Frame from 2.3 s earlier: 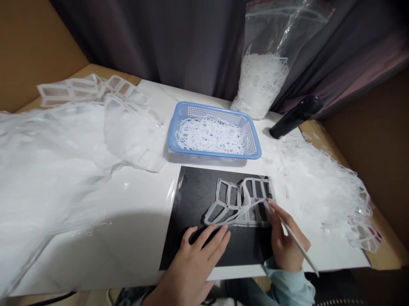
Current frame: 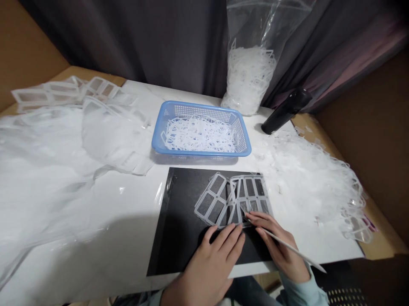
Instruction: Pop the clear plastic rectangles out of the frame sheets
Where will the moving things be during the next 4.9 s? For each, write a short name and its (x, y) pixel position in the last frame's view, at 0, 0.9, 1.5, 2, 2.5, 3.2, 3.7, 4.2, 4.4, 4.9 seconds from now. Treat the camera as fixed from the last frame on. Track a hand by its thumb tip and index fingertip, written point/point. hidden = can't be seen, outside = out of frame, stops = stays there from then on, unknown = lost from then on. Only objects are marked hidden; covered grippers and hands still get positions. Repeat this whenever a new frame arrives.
metal tweezers: (288, 246) (312, 243) (312, 251) (266, 244) (252, 248) (306, 244) (268, 240) (267, 255) (267, 262) (289, 252)
translucent plastic frame sheet: (233, 201) (239, 204) (223, 199) (216, 206) stops
left hand: (243, 273)/(244, 237) (210, 224)/(211, 206) (186, 244)/(181, 213) (161, 256)/(163, 232) (206, 259)/(214, 239) (206, 257)/(219, 234) (219, 276)/(231, 247) (216, 274)/(229, 245) (216, 276)/(229, 246) (202, 271)/(229, 245)
right hand: (259, 231)/(249, 224) (288, 216)/(281, 206) (280, 224)/(272, 214) (236, 233)/(230, 228) (227, 235)/(216, 232) (273, 212)/(267, 201) (242, 235)/(234, 233) (237, 240)/(229, 237) (238, 240)/(226, 233) (261, 225)/(253, 215)

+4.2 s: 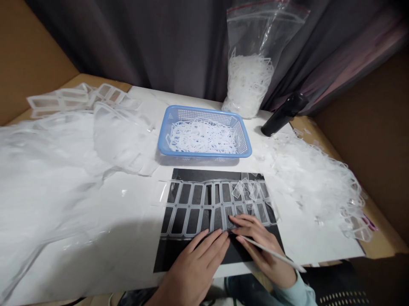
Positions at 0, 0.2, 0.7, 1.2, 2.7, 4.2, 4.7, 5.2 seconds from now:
metal tweezers: (268, 251) (268, 257) (290, 248) (302, 232) (320, 240) (305, 235) (263, 219) (295, 224)
left hand: (220, 271)/(232, 243) (220, 272)/(232, 243) (207, 268)/(232, 242) (222, 273)/(235, 246) (233, 268)/(244, 241) (248, 267)/(250, 243) (225, 231)/(229, 214) (226, 232)/(228, 215)
right hand: (240, 237)/(232, 234) (240, 237)/(229, 230) (262, 223)/(254, 213) (271, 220)/(264, 216) (285, 218)/(280, 213) (271, 217)/(265, 212) (241, 212)/(234, 210) (268, 204)/(261, 195)

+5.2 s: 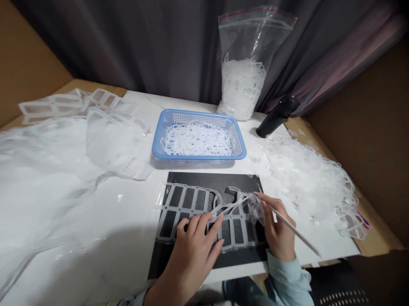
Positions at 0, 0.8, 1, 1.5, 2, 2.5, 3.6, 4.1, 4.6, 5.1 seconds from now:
metal tweezers: (289, 225) (262, 210) (267, 212) (310, 209) (252, 214) (303, 213) (328, 229) (280, 223) (280, 233) (282, 226)
right hand: (263, 206)/(256, 197) (242, 205)/(236, 201) (247, 202)/(240, 199) (285, 195)/(279, 190) (231, 209)/(224, 206) (276, 199)/(270, 194) (294, 208)/(288, 202) (257, 219)/(249, 216) (255, 223)/(246, 218) (258, 220)/(250, 217)

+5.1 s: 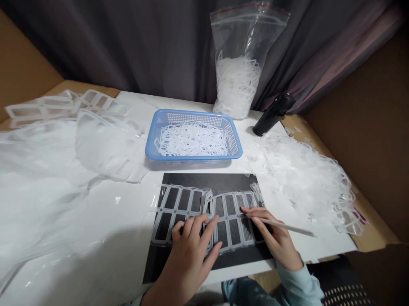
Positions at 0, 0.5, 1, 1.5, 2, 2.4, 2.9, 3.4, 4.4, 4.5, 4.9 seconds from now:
metal tweezers: (278, 225) (277, 226) (282, 242) (327, 224) (293, 246) (283, 244) (289, 266) (283, 284) (292, 229) stops
left hand: (217, 236)/(220, 219) (218, 238)/(220, 219) (217, 236)/(220, 219) (219, 238)/(220, 219) (236, 267)/(247, 251) (239, 270)/(246, 249) (242, 270)/(246, 250) (245, 274)/(248, 251) (264, 262)/(257, 228) stops
right hand: (255, 220)/(246, 217) (253, 220)/(245, 217) (254, 220)/(245, 213) (300, 201)/(296, 192) (264, 244)/(256, 240) (258, 243)/(251, 240) (257, 252)/(248, 247) (259, 253)/(249, 238) (266, 222)/(258, 217) stops

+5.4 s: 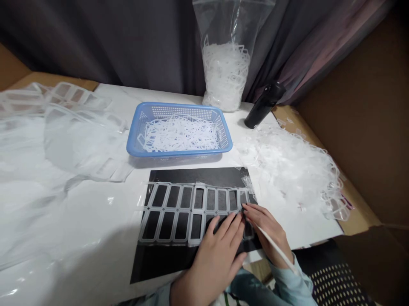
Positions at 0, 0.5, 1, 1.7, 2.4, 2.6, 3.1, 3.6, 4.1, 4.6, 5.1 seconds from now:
metal tweezers: (273, 244) (329, 229) (292, 246) (290, 249) (290, 278) (291, 277) (283, 282) (299, 261) (293, 259) (282, 287) (295, 275)
left hand: (253, 253)/(246, 224) (253, 253)/(248, 221) (247, 264)/(249, 243) (245, 262)/(247, 245) (245, 262)/(246, 246) (246, 262)/(247, 241) (246, 258)/(246, 238) stops
right hand: (251, 224)/(241, 214) (299, 203)/(295, 195) (261, 241)/(255, 239) (262, 243)/(253, 240) (256, 251)/(247, 242) (258, 252)/(248, 242) (258, 256)/(247, 242) (263, 243)/(254, 239) (260, 246)/(252, 241) (260, 259)/(248, 242) (259, 246)/(252, 241)

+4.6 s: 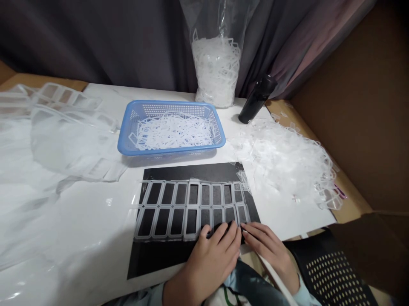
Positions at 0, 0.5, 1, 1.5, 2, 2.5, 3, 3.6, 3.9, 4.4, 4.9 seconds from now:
metal tweezers: (275, 275) (287, 262) (288, 239) (289, 239) (286, 236) (286, 240) (274, 277) (344, 243) (301, 220) (291, 240) (288, 225)
left hand: (242, 250)/(241, 231) (243, 250)/(243, 230) (243, 253)/(245, 231) (244, 252)/(246, 232) (243, 256)/(245, 234) (232, 246)/(242, 235) (238, 245)/(241, 236) (233, 244)/(243, 233) (234, 253)/(249, 239) (211, 284)/(232, 269) outside
right hand: (254, 250)/(242, 234) (254, 237)/(246, 233) (259, 234)/(250, 229) (258, 234)/(249, 230) (257, 234)/(249, 230) (256, 237)/(246, 233) (255, 251)/(242, 236) (307, 203)/(308, 192) (276, 214)/(266, 210) (270, 236)/(260, 228) (267, 226)/(256, 217)

